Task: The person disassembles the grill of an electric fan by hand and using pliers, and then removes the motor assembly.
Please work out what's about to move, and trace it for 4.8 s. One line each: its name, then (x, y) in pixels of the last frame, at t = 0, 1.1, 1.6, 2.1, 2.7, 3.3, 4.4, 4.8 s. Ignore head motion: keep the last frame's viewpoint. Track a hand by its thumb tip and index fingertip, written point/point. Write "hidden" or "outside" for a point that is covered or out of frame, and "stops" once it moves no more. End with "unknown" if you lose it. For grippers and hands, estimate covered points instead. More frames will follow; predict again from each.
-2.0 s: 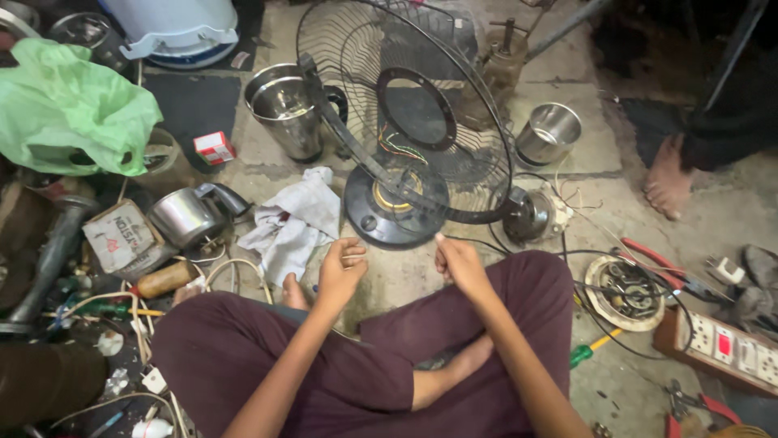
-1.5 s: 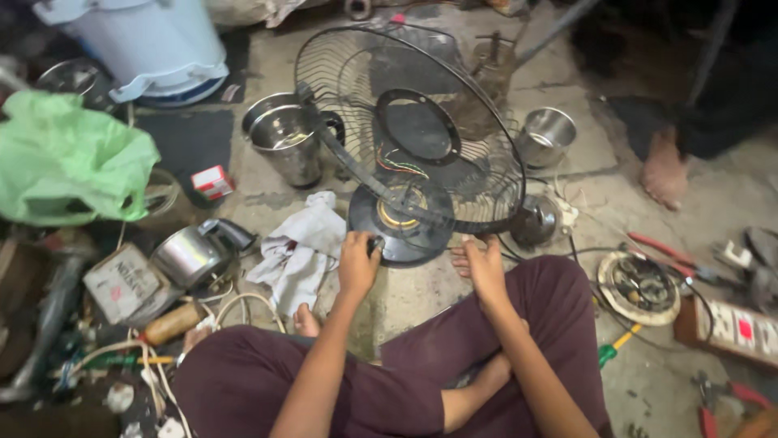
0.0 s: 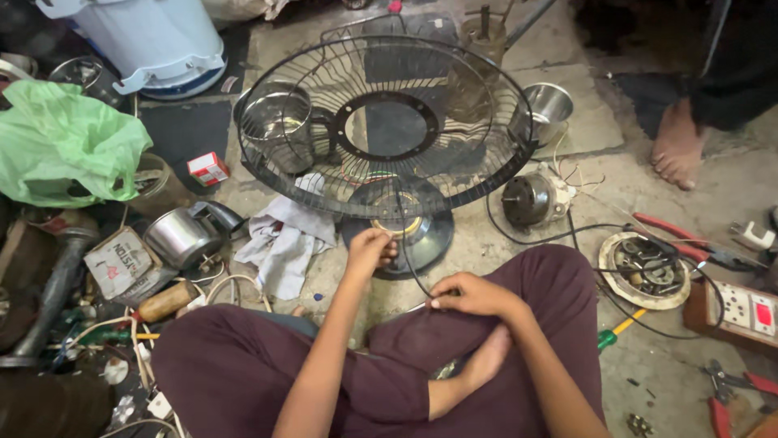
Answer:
black table fan with wire grill: (389, 146) (276, 302) (274, 255) (356, 132) (370, 127) (366, 150) (359, 154) (359, 154)
red-handled combination pliers: (690, 243) (690, 243) (690, 243) (690, 243) (690, 243) (690, 243) (708, 209) outside
black power cord: (423, 287) (465, 259) stops
white cable with plug adapter: (754, 236) (754, 236) (754, 236) (754, 236) (754, 236) (754, 236) (730, 228) (722, 226)
left hand: (385, 236)/(388, 236) (287, 213)/(298, 207) (284, 213)/(291, 208) (295, 196)/(288, 194) (312, 194)/(300, 189) (326, 216)/(300, 212) (344, 249)/(341, 244) (458, 232)/(459, 217)
right hand: (437, 305)/(433, 305) (185, 429)/(191, 421) (315, 289)/(286, 256) (463, 154)/(483, 117) (482, 118)/(483, 113) (465, 152)/(499, 135) (749, 193)/(746, 181) outside

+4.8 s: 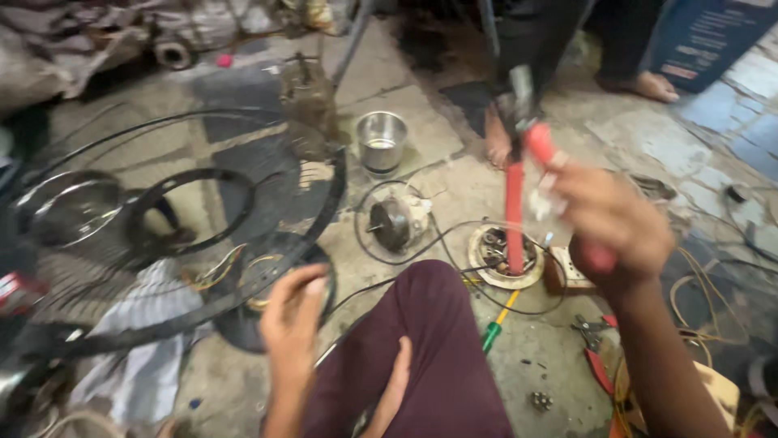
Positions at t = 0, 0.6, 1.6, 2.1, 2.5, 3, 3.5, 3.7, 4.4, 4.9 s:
black table fan with wire grill: (194, 231) (194, 231) (210, 215) (204, 217) (207, 209) (203, 210) (211, 212) stops
red-handled combination pliers: (530, 158) outside (249, 399) (231, 397) (159, 385) (29, 394) outside outside (21, 338) outside
white cable with plug adapter: (545, 201) (453, 211) stops
left hand: (316, 287)/(315, 270) (211, 376)/(183, 334) outside (35, 364)/outside (25, 355)/outside outside outside outside outside outside
right hand: (572, 230)/(570, 214) outside/(366, 362) (271, 429)/(265, 400) (258, 426)/(249, 389) (222, 408)/(196, 365) (196, 358)/(132, 316) (181, 311)/(106, 291) (193, 296)/(116, 281) (206, 277)/(127, 268) (162, 281)/(65, 290)

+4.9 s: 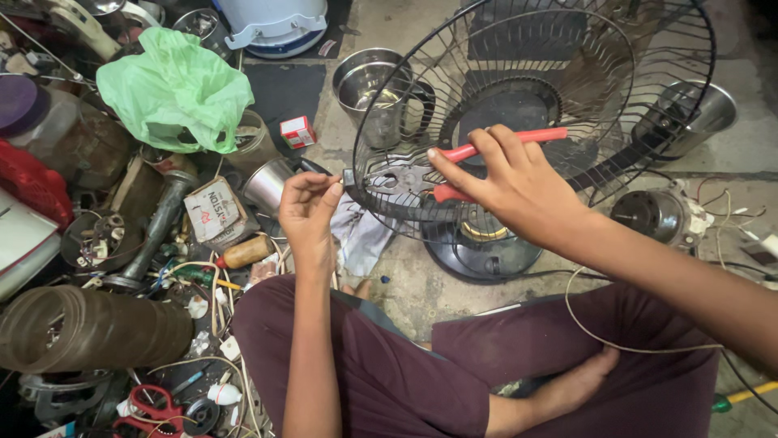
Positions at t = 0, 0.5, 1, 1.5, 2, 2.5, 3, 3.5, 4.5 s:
black table fan with wire grill: (503, 134) (498, 136) (498, 136) (504, 133) (503, 134) (496, 135) (496, 161) (493, 155) (564, 160)
red-handled combination pliers: (444, 174) (442, 198) (444, 177) (454, 176) (445, 174) (457, 203) (548, 288) (552, 294) (590, 262)
left hand: (338, 188)/(322, 177) (337, 188)/(322, 175) (335, 190)/(323, 177) (337, 189)/(324, 175) (336, 189)/(326, 178) (383, 226)/(344, 173) (404, 214)/(368, 189) (400, 227)/(382, 179) (484, 206)/(469, 146)
right hand: (490, 179)/(434, 151) (484, 225)/(435, 202) (488, 204)/(434, 163) (478, 191)/(441, 158) (482, 178)/(428, 155) (510, 229)/(452, 179) (563, 348)/(553, 272) (566, 358)/(557, 281) (575, 305)/(581, 248)

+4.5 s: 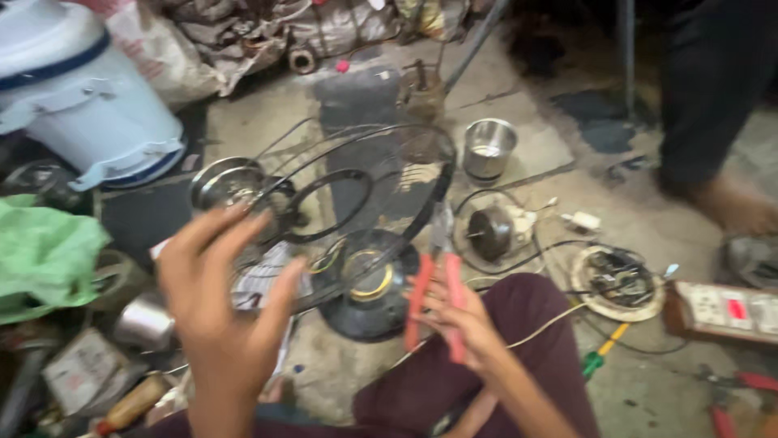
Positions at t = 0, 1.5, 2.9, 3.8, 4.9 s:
black table fan with wire grill: (338, 221) (349, 208) (337, 212) stops
red-handled combination pliers: (438, 274) (434, 205) (433, 209) (466, 182) (421, 214)
left hand: (293, 277)/(254, 238) (491, 160)/(471, 142) (452, 148)/(458, 128) (452, 143)/(460, 126) (449, 147)/(457, 133)
right hand: (436, 314)/(431, 264) (392, 252)/(400, 207) (403, 253)/(400, 212) (436, 241)/(422, 198) (384, 259)/(395, 216)

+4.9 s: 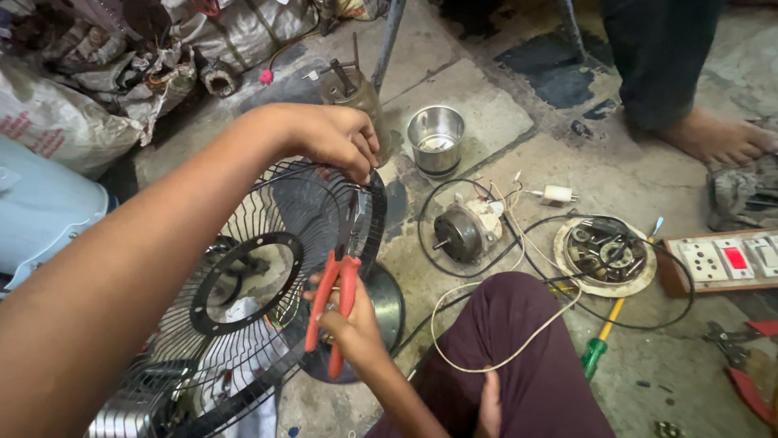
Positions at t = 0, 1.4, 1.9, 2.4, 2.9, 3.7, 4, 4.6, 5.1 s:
black table fan with wire grill: (255, 290) (254, 291) (259, 296) (255, 297) (252, 294) (253, 288) (253, 299) (268, 311) (266, 300)
red-handled combination pliers: (340, 274) (363, 278) (401, 371) (420, 402) (420, 402) (420, 402) (420, 402) (398, 407) (428, 373)
left hand: (360, 183)/(372, 157) (360, 183)/(372, 163) (359, 196)/(369, 161) (426, 294)/(429, 290) (358, 183)/(363, 185) (374, 191)/(363, 186) (403, 213)/(391, 217) (346, 210)/(376, 164) (355, 206)/(400, 162)
right hand: (325, 318)/(331, 263) (378, 304)/(356, 264) (415, 405)/(408, 371) (421, 292)/(435, 291) (385, 194)/(382, 159) (384, 190)/(384, 157) (399, 262)/(406, 228) (404, 414)/(404, 383) (416, 392)/(401, 360)

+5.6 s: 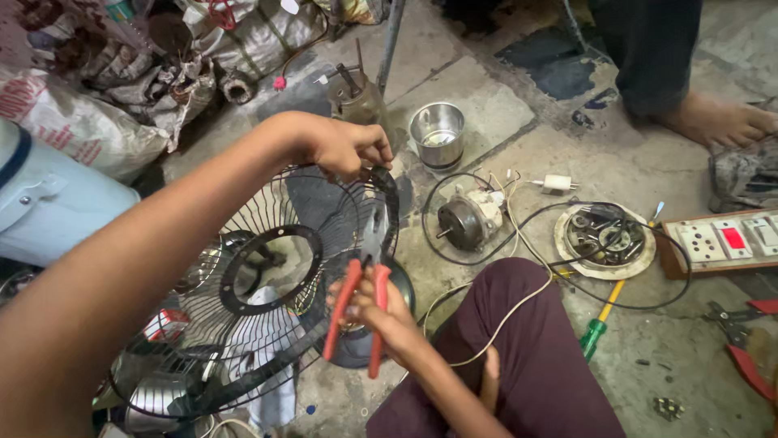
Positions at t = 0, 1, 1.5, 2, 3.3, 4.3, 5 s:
black table fan with wire grill: (275, 277) (274, 277) (277, 280) (278, 280) (235, 331) (246, 300) (261, 286)
red-handled combination pliers: (365, 280) (345, 263) (378, 276) (374, 304) outside stops
left hand: (345, 177)/(383, 160) (346, 181)/(386, 163) (348, 180)/(388, 166) (350, 182)/(393, 159) outside (120, 410)/(153, 366) (210, 397)/(185, 393)
right hand: (359, 310)/(352, 270) (334, 290)/(329, 256) (377, 292)/(355, 257) (366, 321)/(359, 298) (388, 225)/(368, 182) (340, 160)/(334, 123) (370, 216)/(350, 164)

